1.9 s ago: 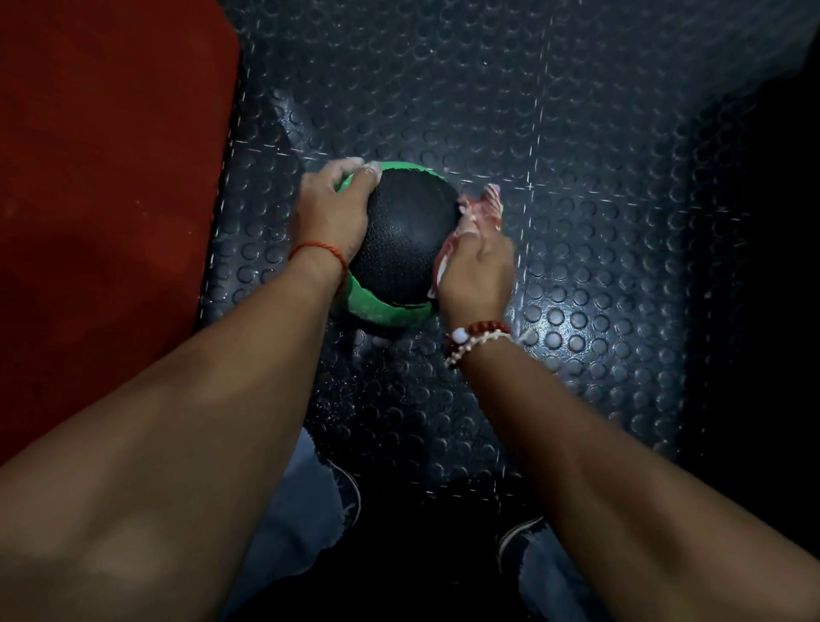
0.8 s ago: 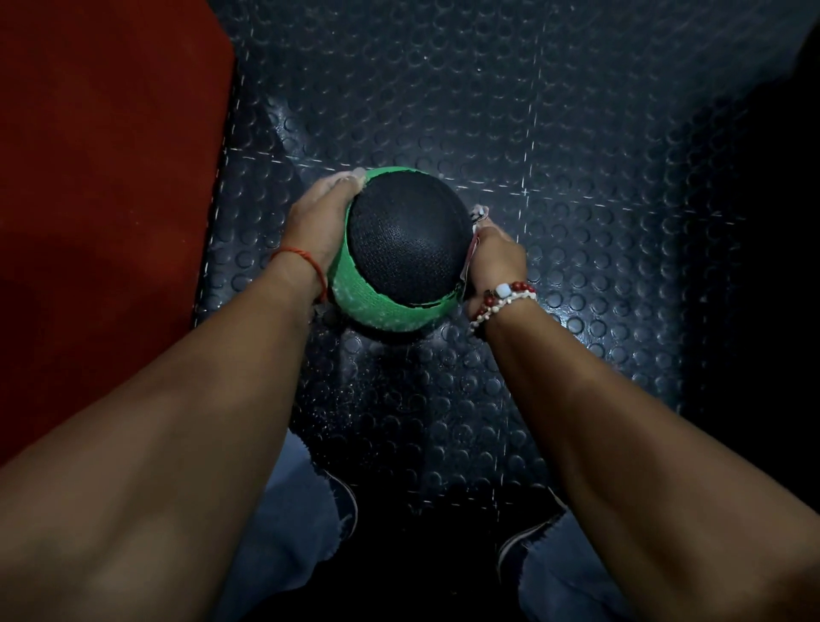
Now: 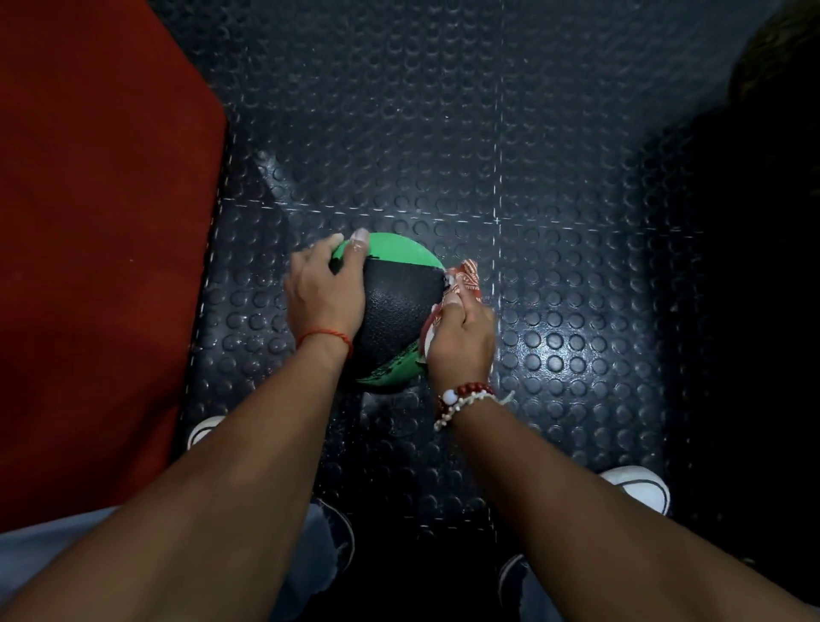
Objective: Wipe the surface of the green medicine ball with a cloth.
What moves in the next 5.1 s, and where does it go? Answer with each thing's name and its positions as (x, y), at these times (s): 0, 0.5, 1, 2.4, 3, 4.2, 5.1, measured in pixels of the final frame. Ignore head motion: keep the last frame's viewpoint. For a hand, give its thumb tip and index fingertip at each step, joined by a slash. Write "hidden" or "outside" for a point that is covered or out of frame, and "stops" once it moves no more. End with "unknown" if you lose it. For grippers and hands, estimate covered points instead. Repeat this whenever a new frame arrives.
green and black medicine ball: (387, 309) (382, 304) (380, 303) (381, 302) (377, 301) stops
red and white patterned cloth: (457, 286) (458, 267) (442, 241) (442, 241) (442, 241) (451, 275) (444, 261)
left hand: (358, 229)/(347, 234) (347, 218)/(353, 233) (345, 226)/(355, 225) (356, 228)/(366, 225) (353, 226)/(362, 220) (346, 223)/(358, 230) (340, 228)/(347, 221)
right hand: (458, 295)/(463, 275) (452, 277)/(439, 280) (442, 256)/(430, 253) (448, 250)/(430, 269) (443, 252)/(430, 255) (445, 287)/(447, 268) (451, 264)/(428, 283)

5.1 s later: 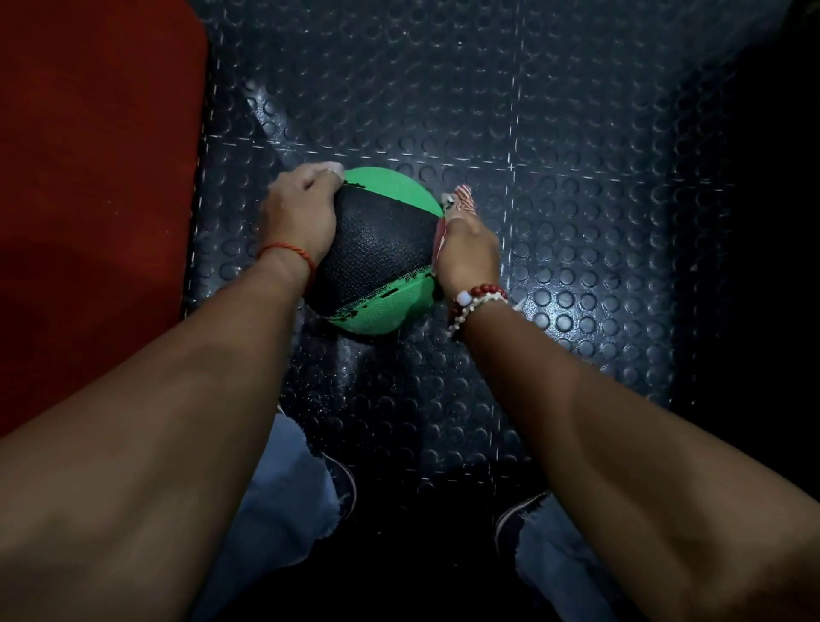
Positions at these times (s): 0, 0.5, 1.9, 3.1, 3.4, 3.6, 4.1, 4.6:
green and black medicine ball: (377, 251) (372, 250) (369, 250) (402, 247) (407, 243) stops
red and white patterned cloth: (455, 209) (446, 191) (452, 226) (466, 194) (490, 206) (454, 160) (476, 177) (459, 174)
left hand: (340, 168)/(348, 161) (340, 169)/(348, 164) (338, 169)/(346, 165) (380, 175)/(353, 159) (381, 162)/(344, 142) (376, 158)/(339, 138) (377, 159)/(354, 145) (377, 159)/(358, 147)
right hand: (462, 213)/(436, 233) (450, 198)/(431, 203) (452, 229)/(439, 226) (446, 221)/(458, 185) (476, 216)/(474, 199) (447, 189)/(443, 168) (471, 196)/(473, 178) (462, 186)/(452, 181)

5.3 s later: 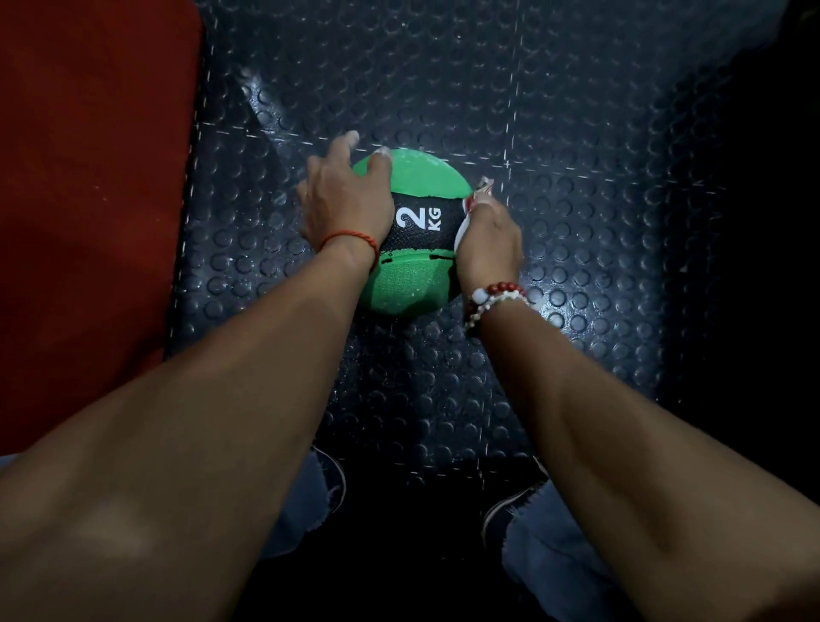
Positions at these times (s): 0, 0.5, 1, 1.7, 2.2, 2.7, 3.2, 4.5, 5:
red and white patterned cloth: (475, 203) (477, 195) (475, 198) (458, 185) (468, 193) (473, 205) (470, 202) (459, 185) (453, 180)
left hand: (380, 143)/(356, 129) (378, 144)/(353, 130) (378, 142)/(355, 131) (373, 139)/(351, 131) (372, 137)/(352, 140) (366, 138)/(345, 131) (362, 138)/(335, 129) (351, 146)/(330, 134) (349, 152)/(323, 135)
right hand: (484, 196)/(459, 205) (490, 191)/(459, 214) (488, 191)/(461, 211) (448, 212)/(455, 182) (464, 211)/(457, 206) (470, 222)/(462, 218) (472, 212)/(454, 216) (470, 185)/(446, 208) (462, 176)/(440, 195)

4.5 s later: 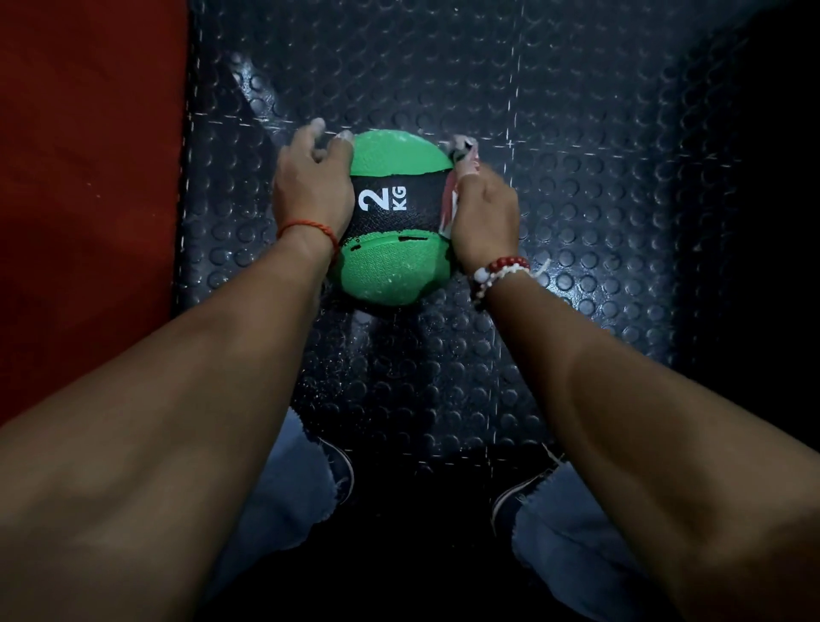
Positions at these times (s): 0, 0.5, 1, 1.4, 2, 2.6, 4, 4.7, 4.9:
green and black medicine ball: (391, 217) (390, 219) (386, 220) (383, 218) (386, 214) (393, 214) (434, 227) (434, 233) (426, 231)
red and white patterned cloth: (459, 168) (452, 162) (444, 162) (446, 185) (447, 150) (456, 161) (513, 176) (493, 193) (462, 159)
left hand: (345, 131)/(323, 119) (343, 137)/(316, 121) (339, 140)/(313, 125) (341, 137)/(316, 126) (340, 128)/(314, 116) (345, 126)/(317, 114) (390, 159)/(369, 133) (415, 142)/(381, 88) (405, 142)/(372, 90)
right hand: (470, 167)/(445, 192) (461, 158)/(439, 179) (453, 159)/(431, 174) (444, 192)/(465, 167) (451, 181)/(453, 149) (471, 157)/(460, 148) (528, 166)/(508, 180) (502, 193)/(488, 196) (473, 168)/(465, 155)

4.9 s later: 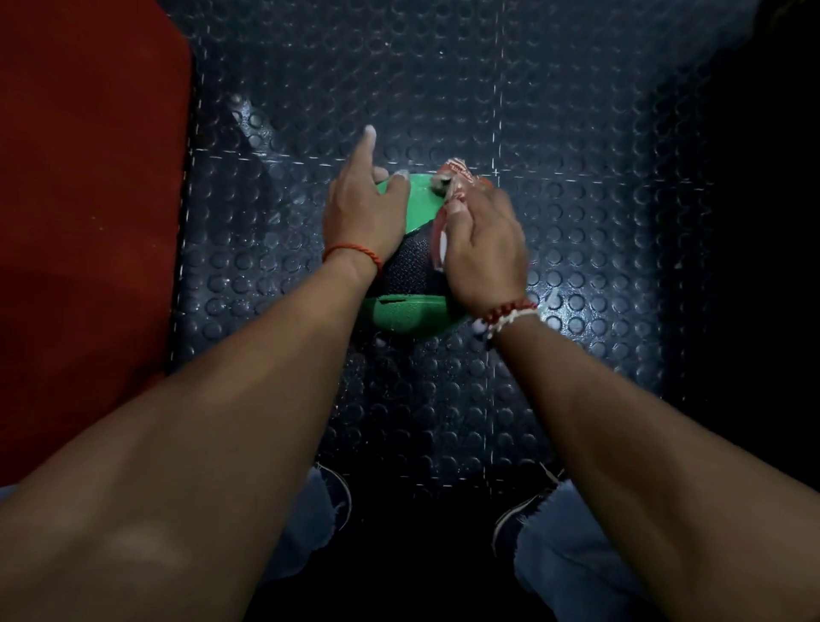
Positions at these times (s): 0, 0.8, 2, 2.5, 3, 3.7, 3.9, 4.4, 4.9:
red and white patterned cloth: (450, 189) (470, 204) (437, 183) (435, 184) (439, 184) (480, 213) (465, 206) (451, 196) (463, 194)
left hand: (396, 174)/(364, 127) (394, 170)/(362, 125) (382, 170)/(395, 163) (409, 168)/(417, 177) (407, 164)/(403, 164) (386, 165)/(403, 178) (385, 168)/(399, 184) (386, 169)/(397, 195) (404, 169)/(416, 180)
right hand: (460, 197)/(453, 184) (479, 198)/(467, 202) (445, 176)/(438, 173) (441, 171)/(435, 175) (442, 195)/(441, 169) (491, 207)/(480, 212) (453, 224)/(473, 196) (446, 212)/(456, 186) (468, 191)/(452, 207)

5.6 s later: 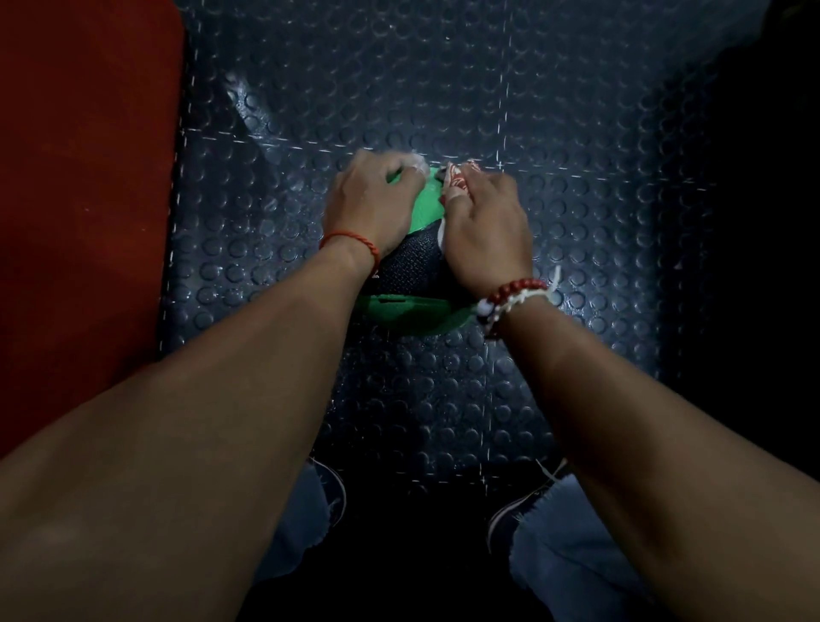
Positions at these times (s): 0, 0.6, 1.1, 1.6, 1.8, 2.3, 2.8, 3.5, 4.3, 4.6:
green and black medicine ball: (420, 251) (424, 250) (420, 249) (419, 250) (425, 250) (426, 249) (421, 249) (401, 251) (383, 253) (388, 252)
red and white patterned cloth: (456, 181) (481, 181) (473, 184) (469, 186) (492, 201) (486, 197) (481, 183) (451, 183) (433, 181) (456, 197)
left hand: (421, 164)/(431, 164) (428, 166)/(437, 168) (426, 162)/(431, 163) (422, 165)/(428, 161) (433, 157)/(439, 161) (428, 157)/(435, 159) (433, 155)/(438, 157) (430, 163)/(422, 176) (394, 161)/(399, 167) (382, 164)/(388, 162)
right hand: (455, 181)/(457, 171) (486, 175)/(465, 201) (482, 181)/(457, 193) (478, 186)/(456, 196) (500, 200)/(482, 210) (498, 208)/(481, 207) (482, 208)/(466, 206) (459, 198)/(445, 195) (438, 199)/(426, 179) (460, 198)/(439, 220)

